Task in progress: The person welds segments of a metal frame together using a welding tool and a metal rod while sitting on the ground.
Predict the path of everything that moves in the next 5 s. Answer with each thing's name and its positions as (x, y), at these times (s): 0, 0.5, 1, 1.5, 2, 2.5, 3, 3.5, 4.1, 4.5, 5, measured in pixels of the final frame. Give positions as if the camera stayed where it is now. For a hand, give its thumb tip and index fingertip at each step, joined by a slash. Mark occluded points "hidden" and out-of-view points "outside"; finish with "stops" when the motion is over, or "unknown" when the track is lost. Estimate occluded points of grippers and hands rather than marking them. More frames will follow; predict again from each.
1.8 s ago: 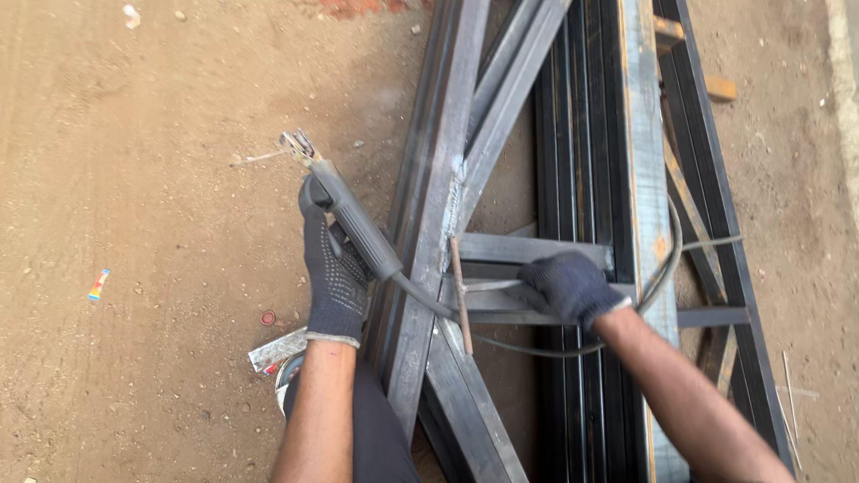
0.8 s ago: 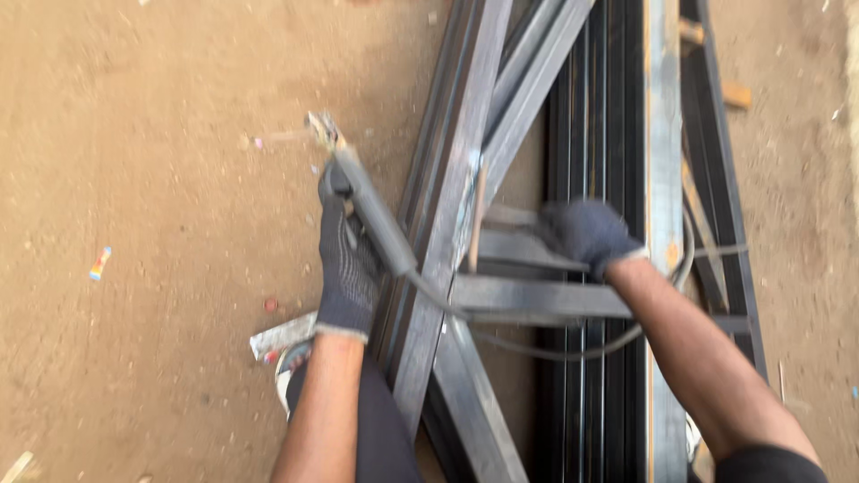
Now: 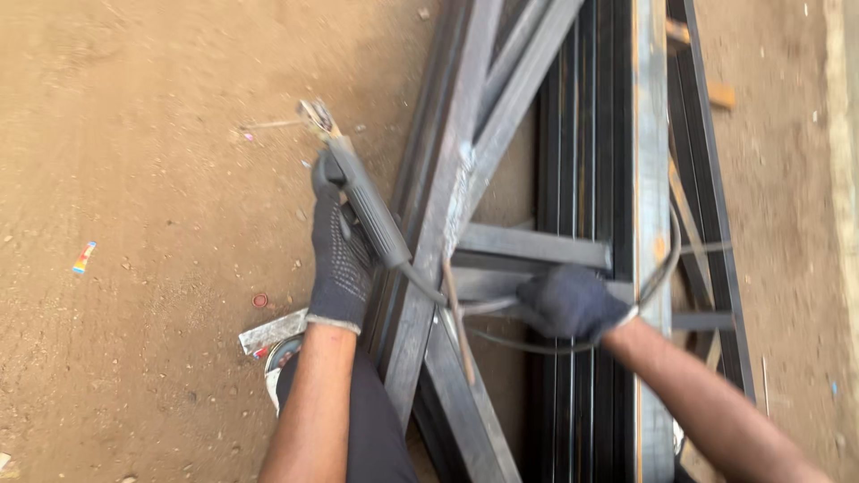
welding electrode holder with rod and cable: (364, 196) (364, 199) (364, 201) (363, 197) (366, 212) (364, 195) (366, 200) (372, 187) (367, 181) (372, 183) (398, 195)
T-shaped metal chipping hammer: (481, 307) (495, 230) (498, 197) (500, 179) (501, 173) (575, 186) (553, 165) (567, 224) (498, 334) (464, 347) (453, 371)
left hand: (324, 182)/(343, 170) (324, 187)/(343, 177) (321, 190)/(344, 178) (325, 196)/(347, 185) (338, 221)/(333, 189) (324, 207)/(364, 189) (327, 210)/(365, 191) (329, 198)/(377, 179) (319, 188)/(369, 175) (328, 191)/(372, 179) (364, 215)/(402, 192)
right hand: (521, 306)/(535, 303) (531, 247)/(546, 244) (519, 209)/(536, 233) (509, 209)/(497, 244) (508, 198)/(490, 238) (538, 221)/(510, 233) (535, 215)/(508, 236) (542, 270)/(519, 270) (507, 370)/(508, 379) (473, 391)/(471, 392) (487, 411)/(490, 392)

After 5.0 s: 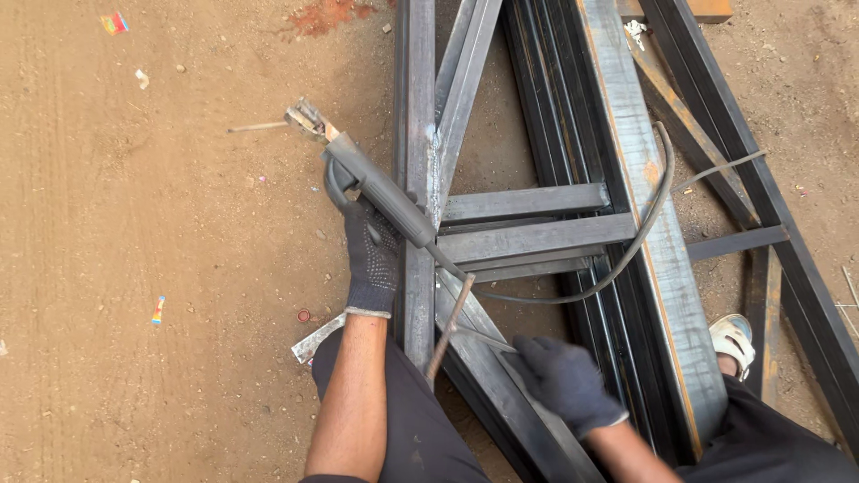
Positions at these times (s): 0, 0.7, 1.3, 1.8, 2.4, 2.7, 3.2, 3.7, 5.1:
welding electrode holder with rod and cable: (376, 185) (410, 191) (610, 251) (566, 234) (545, 217) (617, 244) (835, 278) (739, 259) (589, 236)
T-shaped metal chipping hammer: (474, 334) (446, 341) (454, 339) stops
left hand: (346, 207)/(383, 183) (383, 206)/(416, 193) (585, 281)/(580, 239) (565, 273)/(571, 266) (542, 262)/(556, 248) (609, 320)/(600, 287) (585, 380)/(550, 355) (605, 345)/(577, 313) (602, 319)/(598, 293)
right hand: (509, 362)/(511, 345) (482, 353)/(486, 323) (575, 333)/(620, 273) (571, 298)/(600, 258) (540, 281)/(580, 236) (609, 309)/(650, 272) (775, 326)/(823, 318) (713, 308)/(749, 303) (575, 315)/(617, 263)

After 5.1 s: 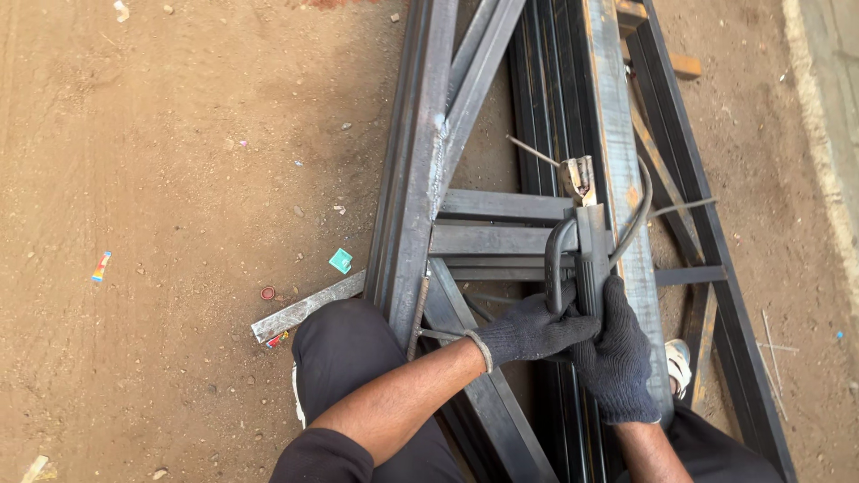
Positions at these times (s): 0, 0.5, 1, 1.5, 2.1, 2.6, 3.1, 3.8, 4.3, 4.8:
welding electrode holder with rod and cable: (592, 252) (494, 172) (440, 161) (434, 167) (568, 226) (554, 218) (587, 239) (605, 250) (570, 216) (566, 218)
left hand: (596, 332)/(590, 308) (518, 254)/(507, 222) (450, 197)/(443, 180) (447, 211)/(444, 196) (581, 280)/(570, 255) (573, 272)/(555, 248) (598, 306)/(582, 278) (541, 384)/(521, 348) (515, 374)/(514, 366) (515, 345)/(514, 340)
right hand: (569, 325)/(615, 281) (639, 326)/(665, 299) (692, 317)/(704, 306) (695, 318)/(700, 310) (559, 304)/(589, 253) (549, 284)/(591, 249) (564, 311)/(608, 267) (588, 293)/(625, 260) (553, 255)/(581, 227) (548, 260)/(581, 236)

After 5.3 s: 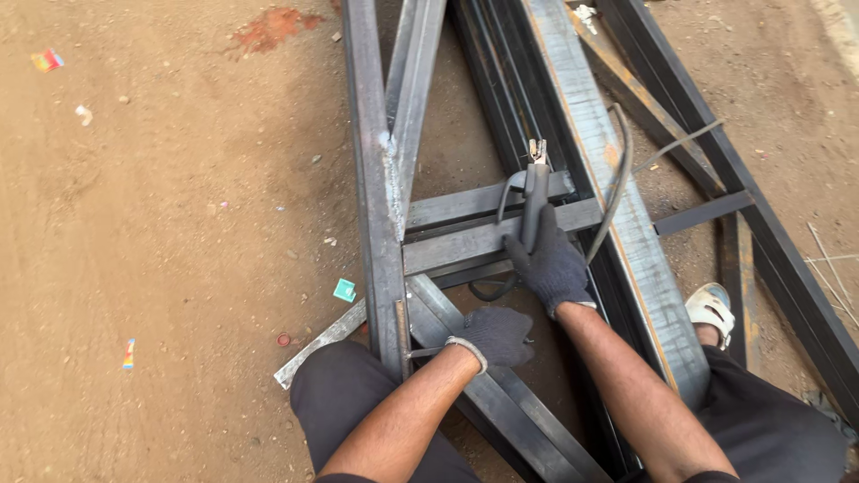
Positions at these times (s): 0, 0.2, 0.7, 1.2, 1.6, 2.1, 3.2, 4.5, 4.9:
welding electrode holder with rod and cable: (534, 201) (534, 199) (537, 203) (537, 203) (552, 197) (620, 184) (505, 364) (492, 375) (500, 365)
left hand: (526, 351)/(516, 337) (528, 349)/(516, 335) (530, 350)/(517, 337) (511, 350)/(515, 341) (534, 347)/(530, 341) (543, 364)/(525, 341) (569, 386)/(586, 386) (542, 386)/(567, 390) (559, 384)/(576, 384)
right hand: (507, 240)/(552, 203) (501, 242)/(549, 206) (516, 241)/(568, 206) (532, 344)/(538, 328) (536, 217)/(582, 200) (615, 177)/(622, 191) (555, 419)/(553, 346) (552, 415)/(557, 348) (550, 406)/(561, 338)

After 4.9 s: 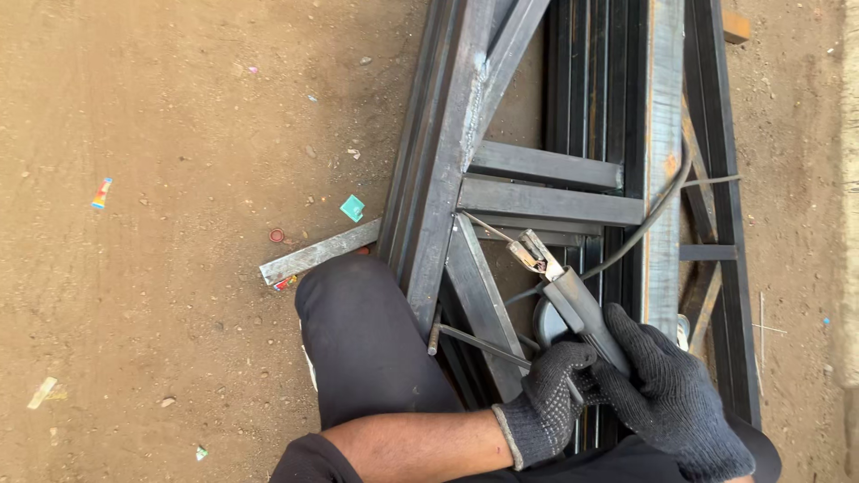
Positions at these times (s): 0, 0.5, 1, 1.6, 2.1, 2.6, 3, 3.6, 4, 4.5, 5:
welding electrode holder with rod and cable: (580, 309) (579, 308) (575, 308) (578, 305) (577, 302) (578, 303) (578, 297) (577, 292) stops
left hand: (585, 349)/(595, 354) (582, 349)/(592, 353) (580, 341)/(599, 342) (583, 342)/(598, 348) (584, 337)/(605, 345) (581, 337)/(606, 346) (580, 326)/(613, 335) (583, 322)/(612, 335) stops
right hand: (592, 364)/(614, 306) (587, 363)/(609, 303) (585, 361)/(607, 307) (589, 361)/(610, 303) (589, 358)/(609, 301) (598, 367)/(615, 300) (591, 358)/(608, 290) stops

